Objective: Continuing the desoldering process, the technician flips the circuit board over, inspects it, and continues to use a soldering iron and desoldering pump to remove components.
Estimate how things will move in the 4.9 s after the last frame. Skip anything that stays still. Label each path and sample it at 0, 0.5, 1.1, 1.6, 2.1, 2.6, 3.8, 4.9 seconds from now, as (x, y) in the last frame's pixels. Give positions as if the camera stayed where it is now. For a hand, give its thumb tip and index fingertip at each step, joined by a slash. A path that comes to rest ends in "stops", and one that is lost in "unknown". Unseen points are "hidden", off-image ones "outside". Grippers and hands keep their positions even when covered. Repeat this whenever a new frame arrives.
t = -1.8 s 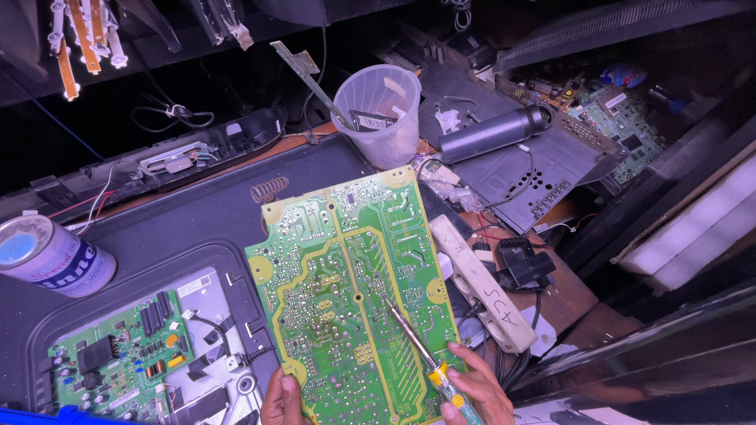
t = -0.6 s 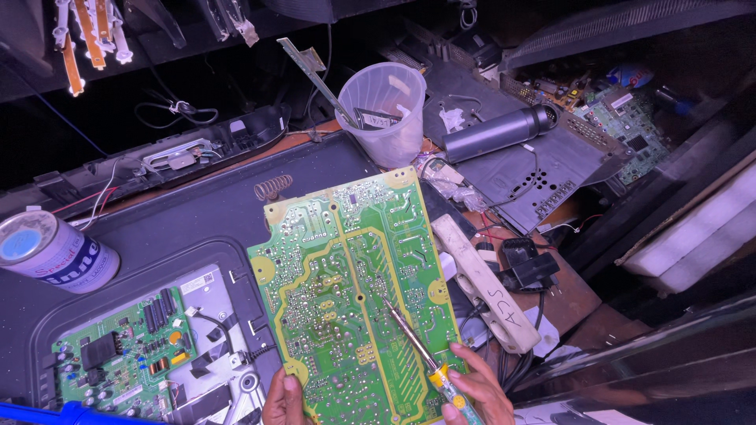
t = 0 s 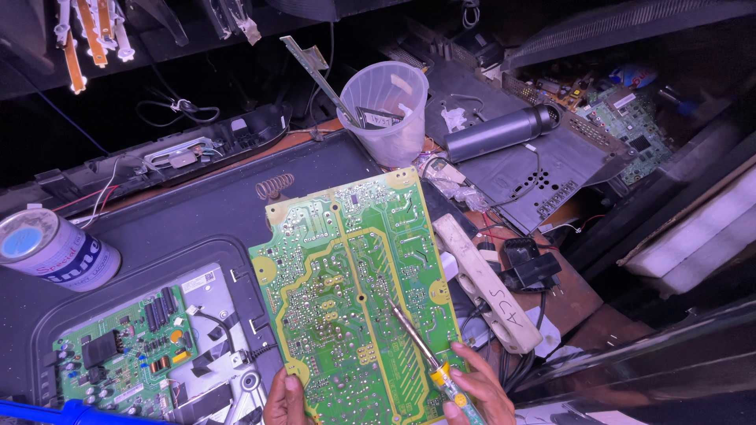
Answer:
large green and yellow circuit board: (360, 306) (360, 306) (361, 309) (362, 308) (363, 309) (362, 310) (365, 310) (288, 361)
soldering iron with green and yellow handle: (441, 375) (437, 368) (429, 362) (434, 360) (429, 364) (428, 364) (433, 365) (323, 405)
left hand: (294, 383)/(282, 368) (292, 382)/(288, 364) (293, 384)/(286, 366) (294, 383)/(282, 366) (294, 385)/(284, 367) (294, 385)/(286, 367) (299, 385)/(293, 370) outside
right hand: (450, 400)/(453, 372) (448, 393)/(448, 364) (438, 388)/(439, 361) (442, 385)/(444, 357) (440, 389)/(440, 362) (438, 389)/(438, 362) (445, 392)/(446, 362) outside/(334, 396)

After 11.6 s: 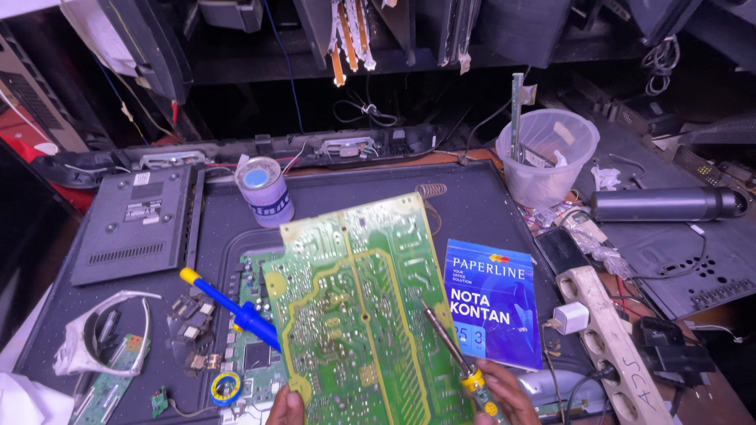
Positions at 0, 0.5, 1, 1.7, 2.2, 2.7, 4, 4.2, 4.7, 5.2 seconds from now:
large green and yellow circuit board: (366, 319) (364, 309) (371, 305) (381, 308) (323, 316) (312, 320) (275, 324) (282, 327) (309, 322) (308, 313)
soldering iron with green and yellow handle: (471, 380) (465, 378) (434, 386) (515, 394) (485, 351) (487, 346) (461, 351) (459, 353) (468, 346) (467, 335)
left hand: (300, 414)/(289, 389) (301, 377)/(302, 356) (348, 383)/(319, 346) (358, 397)/(285, 355) (268, 387)/(253, 359) (257, 377)/(248, 351) (231, 394)/(225, 385) (235, 394)/(229, 373) (253, 381)/(248, 371) (247, 360)/(257, 335)
right hand: (477, 421)/(489, 378) (461, 414)/(479, 383) outside/(425, 401) (511, 382)/(480, 346) (490, 391)/(495, 347) (449, 387)/(487, 355) (438, 393)/(462, 358) (437, 393)/(459, 359) (440, 396)/(467, 354) (421, 402)/(464, 341)

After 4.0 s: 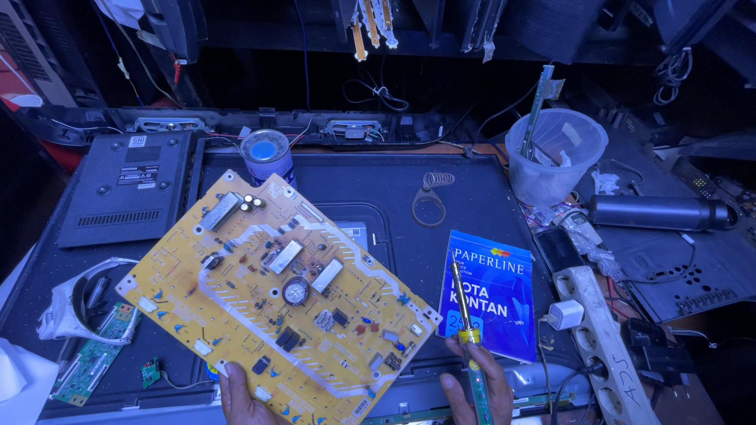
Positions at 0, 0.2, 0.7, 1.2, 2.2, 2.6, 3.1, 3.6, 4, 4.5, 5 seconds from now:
large green and yellow circuit board: (279, 300) (287, 303) (315, 301) (316, 291) (322, 283) (326, 276) (313, 280) (297, 290) (274, 295) (300, 308) (311, 302)
soldering iron with green and yellow handle: (469, 338) (468, 339) (475, 333) (472, 323) (472, 319) (472, 317) (481, 317) (474, 319) (411, 320) (409, 321) (426, 317)
left hand: (233, 367)/(225, 358) (238, 367)/(231, 346) (258, 355)/(250, 345) (254, 333)/(262, 310) (277, 331)/(280, 306) (301, 333)/(295, 309) (276, 333)/(263, 307) (265, 350)/(259, 331) (270, 364)/(248, 344) (291, 364)/(274, 357) (307, 365)/(287, 350)
right hand: (444, 376)/(470, 344) (444, 377)/(467, 345) (444, 379)/(474, 341) (422, 384)/(470, 328) (431, 372)/(471, 323) (435, 369)/(473, 322) (448, 376)/(485, 324) (419, 364)/(470, 327) (374, 384)/(407, 329) (366, 377)/(408, 322) (383, 373)/(427, 323)

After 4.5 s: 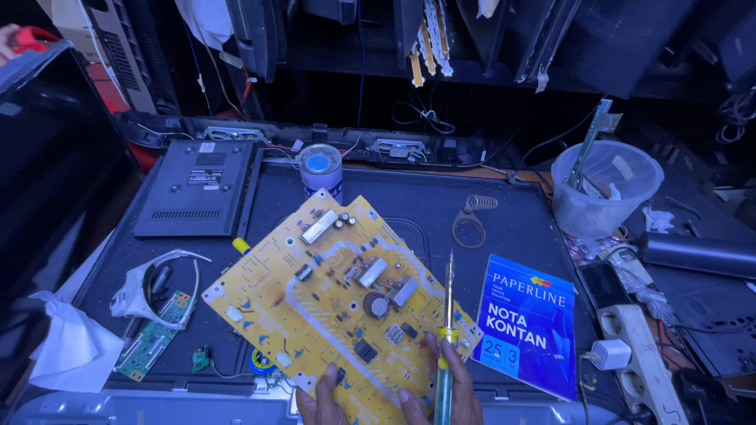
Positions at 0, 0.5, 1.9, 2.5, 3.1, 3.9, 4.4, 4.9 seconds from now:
large green and yellow circuit board: (343, 313) (351, 309) (349, 313) (357, 289) (416, 338) (479, 313) (416, 278) (419, 279)
soldering iron with green and yellow handle: (448, 336) (464, 336) (479, 321) (552, 324) (587, 352) (596, 379) (506, 324) (506, 312)
left hand: (329, 366)/(312, 357) (340, 370)/(322, 353) (321, 368)/(304, 353) (322, 368)/(298, 319) (372, 402)/(393, 389) (404, 353)/(398, 303) (384, 359)/(353, 290) (376, 343)/(357, 299)
right hand: (403, 387)/(447, 338) (418, 386)/(465, 341) (427, 368)/(478, 323) (483, 388)/(554, 333) (544, 400)/(595, 358) (542, 396)/(593, 388) (458, 358)/(497, 324) (450, 361)/(500, 318)

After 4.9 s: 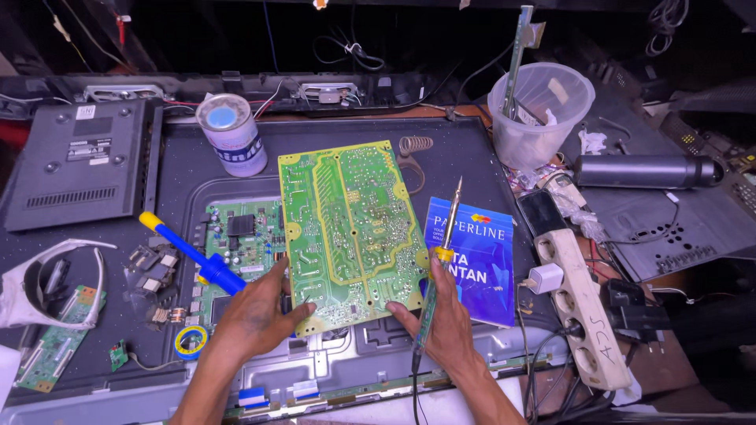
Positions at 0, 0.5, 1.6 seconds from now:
soldering iron with green and yellow handle: (443, 255) (454, 264) (453, 277)
left hand: (313, 307)/(290, 265) (317, 308)/(291, 260) (314, 318)/(291, 281)
right hand: (393, 311)/(436, 262) (399, 321)/(446, 271) (405, 326)/(446, 284)

